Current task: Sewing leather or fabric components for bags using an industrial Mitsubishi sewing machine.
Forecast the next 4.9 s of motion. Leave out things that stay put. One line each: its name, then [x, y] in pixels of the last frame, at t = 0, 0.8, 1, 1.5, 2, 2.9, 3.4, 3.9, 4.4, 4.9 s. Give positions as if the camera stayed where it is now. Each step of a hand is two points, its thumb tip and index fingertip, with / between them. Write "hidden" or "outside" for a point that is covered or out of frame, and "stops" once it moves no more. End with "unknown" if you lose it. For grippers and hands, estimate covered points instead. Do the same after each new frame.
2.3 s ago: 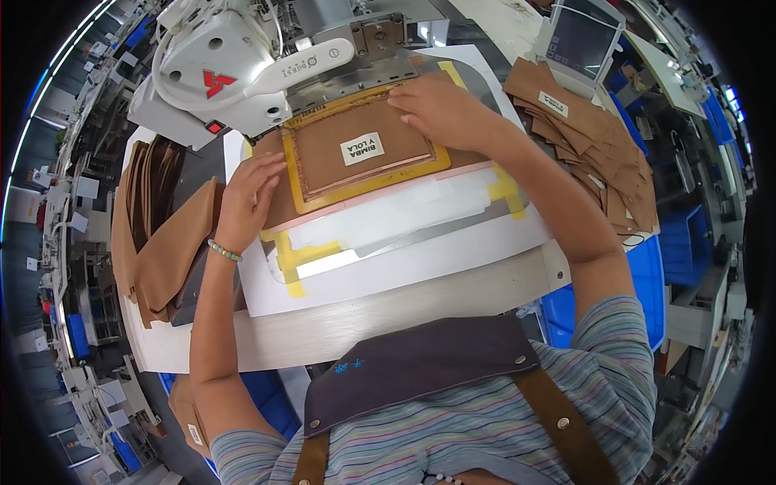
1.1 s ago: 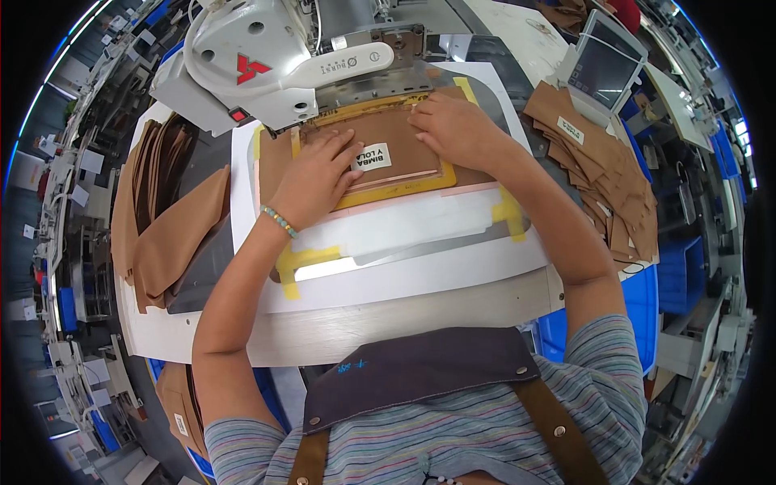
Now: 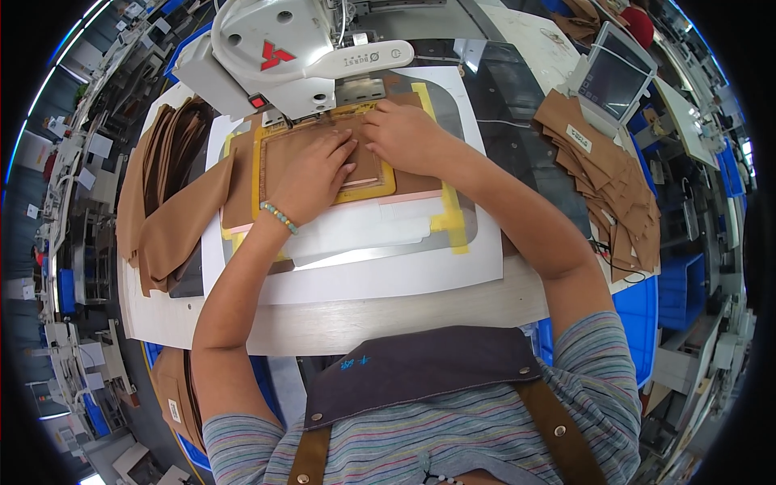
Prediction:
brown fabric panel with labeled pocket: [325, 160] [294, 168] [290, 171] [283, 163] [278, 151] [275, 123] [280, 129] [284, 129] [347, 110] [376, 103]
left hand: [351, 167]/[353, 143] [287, 185]/[297, 161] [286, 192]/[296, 166] [313, 214]/[323, 177] [314, 200]/[325, 168] [310, 147]/[317, 127] [213, 169]/[208, 149] [194, 156]/[192, 148] [272, 129]/[260, 107] [294, 112]/[285, 105]
right hand: [371, 148]/[367, 135] [388, 152]/[381, 138] [354, 174]/[339, 160] [355, 209]/[337, 193] [346, 205]/[334, 180] [373, 142]/[366, 135] [359, 165]/[348, 151] [408, 137]/[396, 122] [366, 178]/[370, 162] [390, 163]/[394, 161]

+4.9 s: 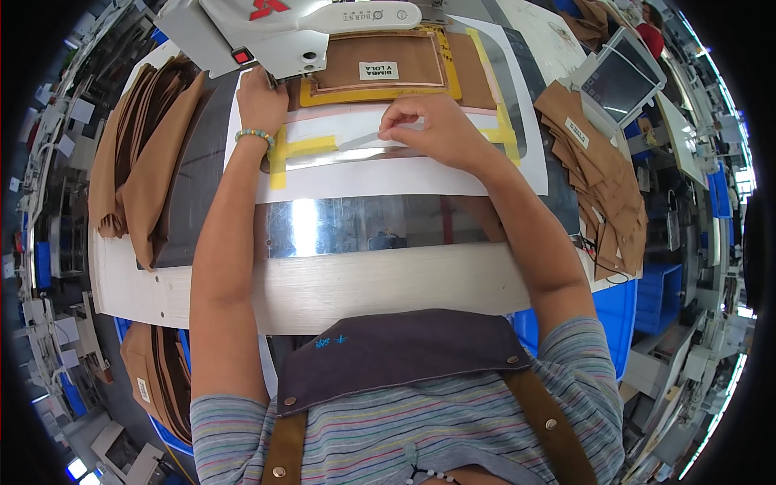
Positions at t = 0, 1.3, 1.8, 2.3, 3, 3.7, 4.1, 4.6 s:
brown fabric panel with labeled pocket: [377, 70] [143, 375] stops
thin translucent white sheet: [370, 138] [344, 148] [340, 156] [396, 52] [374, 62] stops
left hand: [284, 76]/[275, 68] [144, 413]/[134, 420] [159, 405]/[153, 408] [109, 322]/[88, 323] [321, 143]/[307, 111] unknown
right hand: [386, 135]/[389, 133] [400, 115]/[397, 112] [401, 124]/[399, 120] [432, 49]/[435, 47] [346, 90]/[351, 84] [430, 86]/[425, 82] [435, 87]/[429, 80] [443, 88]/[438, 91]

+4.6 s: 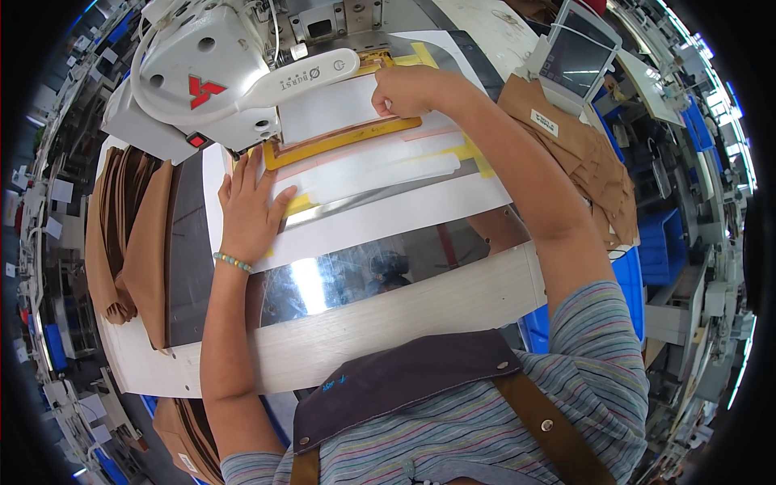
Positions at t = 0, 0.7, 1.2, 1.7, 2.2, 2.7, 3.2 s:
plain brown fabric panel: [149, 249] [149, 249] [147, 255] [161, 238] [174, 232] [165, 283] [175, 284]
thin translucent white sheet: [330, 110] [332, 106] [294, 134] stops
left hand: [289, 190]/[271, 167] [293, 189]/[273, 164] [163, 213]/[156, 210] [122, 215]/[131, 199] [149, 242]/[144, 236] [150, 260]/[152, 251] [123, 260]/[110, 236]
right hand: [401, 113]/[396, 116] [290, 130]/[288, 135] [353, 98]/[339, 96] [346, 105]/[336, 107] [341, 117]/[332, 117] [179, 225]/[160, 221] [174, 258]/[177, 251]

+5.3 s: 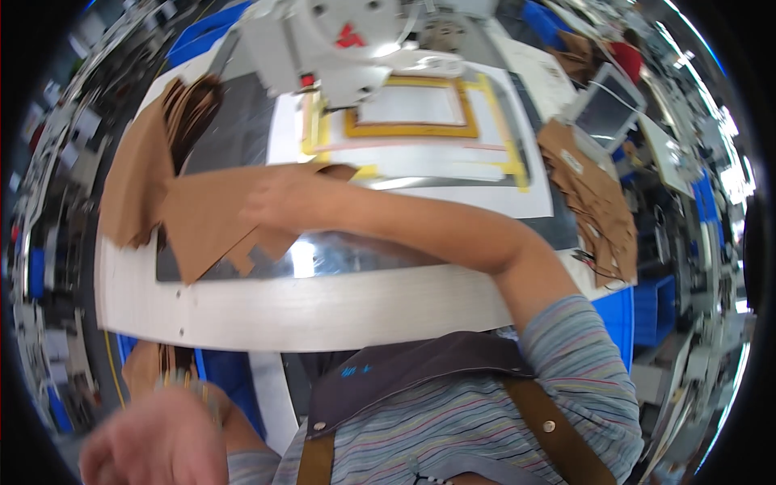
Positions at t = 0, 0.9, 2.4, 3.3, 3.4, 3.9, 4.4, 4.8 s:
plain brown fabric panel: [236, 216] [240, 182] [272, 147] [309, 139] [342, 133] [233, 146] [318, 129] [402, 105]
right hand: [274, 216]/[267, 212] [239, 111]/[236, 103] [378, 148]/[370, 146] [417, 154]/[411, 151] [444, 149]/[441, 146] [324, 163]/[323, 162] [427, 149]/[428, 150] [498, 145]/[498, 145]

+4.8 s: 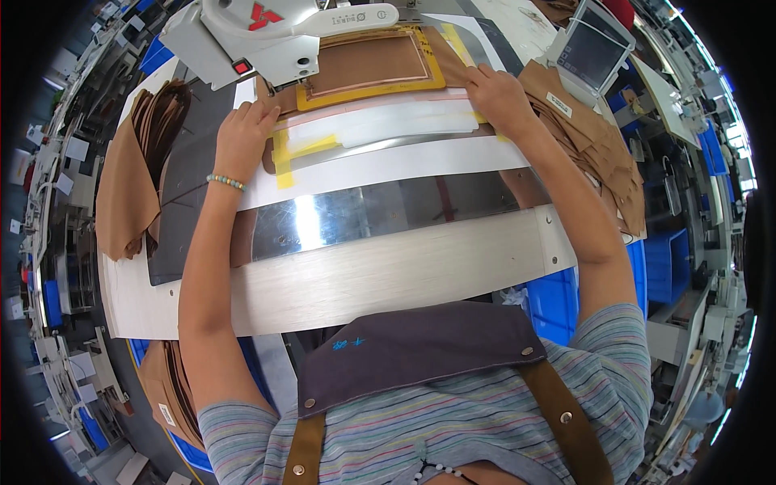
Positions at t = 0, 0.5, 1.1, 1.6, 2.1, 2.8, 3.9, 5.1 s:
left hand: [263, 125]/[274, 111] [255, 128]/[264, 115] [273, 119]/[270, 96] [280, 141]/[286, 117] [275, 143]/[273, 114] [281, 147]/[271, 119] [270, 142]/[268, 112] [275, 144]/[272, 114]
right hand: [475, 94]/[475, 94] [475, 83]/[471, 79] [465, 87]/[461, 63] [471, 107]/[466, 83] [476, 107]/[474, 92] [477, 114]/[470, 87] [477, 107]/[474, 82] [477, 116]/[470, 91]

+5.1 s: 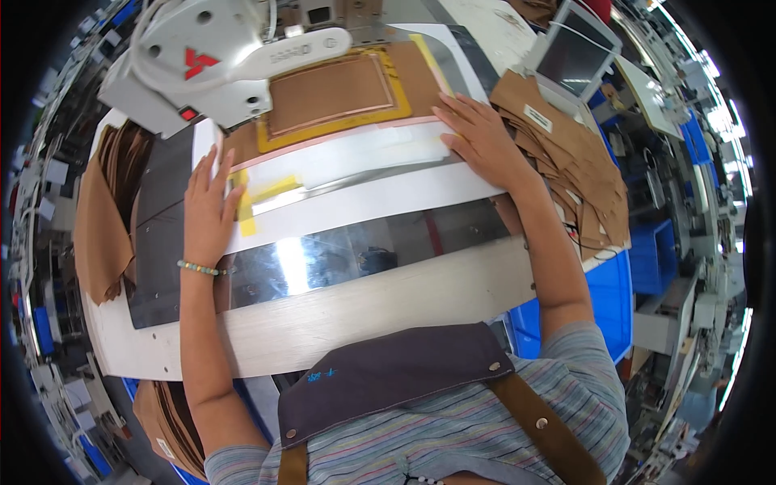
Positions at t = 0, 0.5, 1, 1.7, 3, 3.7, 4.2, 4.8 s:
brown pocket piece with white label: [537, 118] [520, 110] [397, 58] [330, 94] [320, 87] [327, 95] [324, 132] [333, 150]
left hand: [234, 186]/[228, 154] [222, 190]/[217, 162] [205, 184]/[203, 158] [243, 131]/[244, 122] [232, 132]/[236, 109] [231, 132]/[235, 115] [231, 136]/[226, 132] [236, 167]/[238, 155]
right hand: [443, 137]/[436, 110] [531, 110]/[533, 111] [419, 46]/[415, 45] [300, 114]/[283, 109] [290, 122]/[266, 129] [287, 126]/[270, 132] [293, 127]/[277, 125] [336, 134]/[322, 130]

